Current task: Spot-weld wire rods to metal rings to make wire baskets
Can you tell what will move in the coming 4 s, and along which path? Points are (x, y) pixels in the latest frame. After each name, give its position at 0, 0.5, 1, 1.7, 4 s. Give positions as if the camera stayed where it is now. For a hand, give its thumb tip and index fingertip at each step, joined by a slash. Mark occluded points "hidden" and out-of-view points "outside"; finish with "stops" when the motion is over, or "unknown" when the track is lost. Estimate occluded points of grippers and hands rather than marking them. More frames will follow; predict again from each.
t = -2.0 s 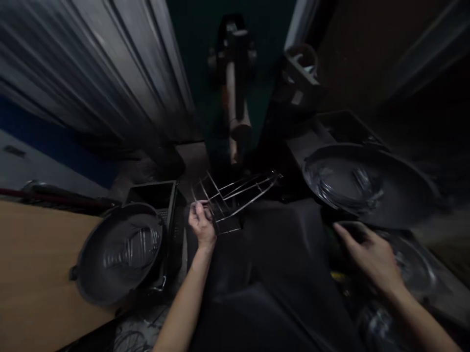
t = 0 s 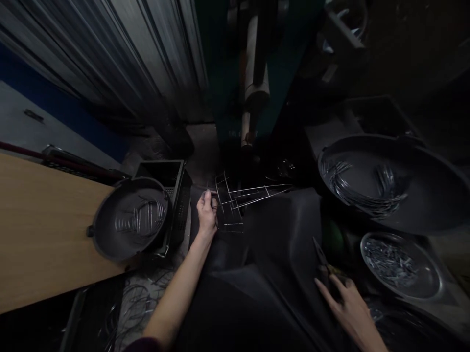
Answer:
long-nose pliers: (325, 269) (339, 220) (328, 208) (316, 194) (322, 196)
right hand: (319, 283)/(325, 280) (344, 239)/(341, 227) unknown

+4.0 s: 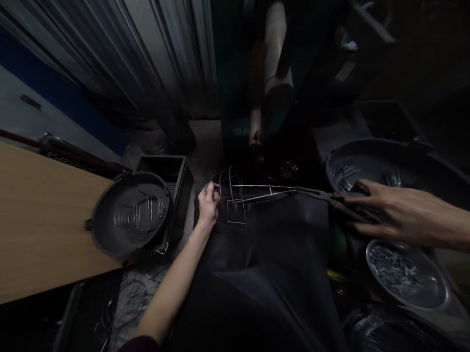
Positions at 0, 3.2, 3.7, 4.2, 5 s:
wire basket with loop handles: (239, 196) (241, 195) (257, 213) (256, 207) (261, 229)
left hand: (213, 181)/(217, 188) (214, 184)/(218, 190) (249, 252)/(248, 251) (223, 199)/(230, 203) (225, 212)/(227, 209)

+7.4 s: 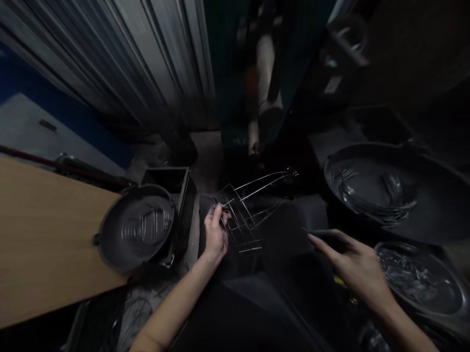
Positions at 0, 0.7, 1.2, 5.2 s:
wire basket with loop handles: (243, 214) (232, 180) (229, 176) hidden
left hand: (223, 205)/(225, 209) (211, 179)/(217, 189) (208, 177)/(215, 187) unknown
right hand: (314, 237)/(314, 236) (269, 165)/(272, 167) (265, 160)/(271, 163) (285, 210)/(294, 177)

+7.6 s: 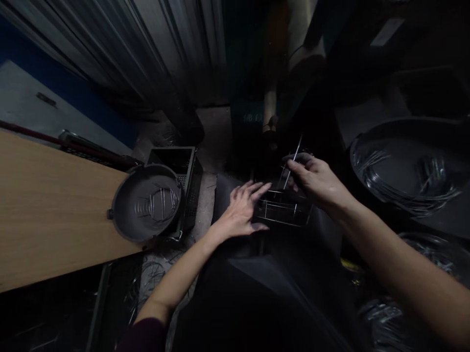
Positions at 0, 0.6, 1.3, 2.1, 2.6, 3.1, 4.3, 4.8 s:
round wire basket: (281, 207) (286, 157) (282, 147) (270, 152) (270, 153) (270, 153) (271, 150) (270, 149)
U-shaped wire handle: (293, 161) (291, 128) (291, 135) (283, 137) (274, 109) hidden hidden hidden
U-shaped wire handle: hidden hidden hidden hidden hidden outside (290, 114) (286, 128)
left hand: (272, 227)/(269, 184) (270, 163)/(262, 127) (269, 150)/(259, 109) (263, 149)/(262, 116) (214, 185)/(196, 168) (421, 201)/(416, 183) (253, 143)/(237, 111) (251, 141)/(233, 108)
right hand: (284, 160)/(287, 163) (283, 107)/(290, 112) (279, 100)/(291, 109) (297, 95)/(297, 99) (410, 203)/(392, 201) outside (285, 96)/(294, 100) (280, 98)/(291, 103)

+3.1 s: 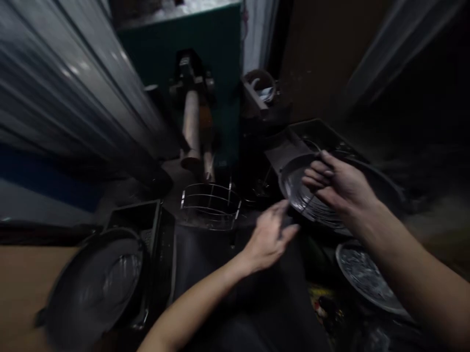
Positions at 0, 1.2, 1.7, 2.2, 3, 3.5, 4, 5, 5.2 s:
round wire basket: (209, 205) (209, 204) (208, 202) (216, 206) (240, 281) (232, 267) (225, 268) stops
U-shaped wire handle: hidden hidden hidden hidden (224, 206) (213, 212) (213, 206) (244, 202) (234, 206)
U-shaped wire handle: (317, 171) (209, 178) (210, 188) (218, 179) (223, 218) (213, 211) (208, 211) (220, 216) (224, 218)
left hand: (294, 232)/(294, 215) (193, 201)/(173, 181) (191, 200)/(171, 179) (194, 208)/(178, 183) (203, 265)/(218, 241) (204, 231)/(201, 216) (220, 225)/(224, 224) (220, 201)/(222, 200) (213, 202)/(218, 200)
right hand: (316, 149)/(329, 164) (200, 169)/(211, 168) (197, 170)/(210, 170) (208, 155)/(218, 158) (226, 193)/(224, 192) (219, 199)/(216, 197) (223, 234)/(221, 230) (211, 257)/(215, 261) (218, 250)/(219, 250)

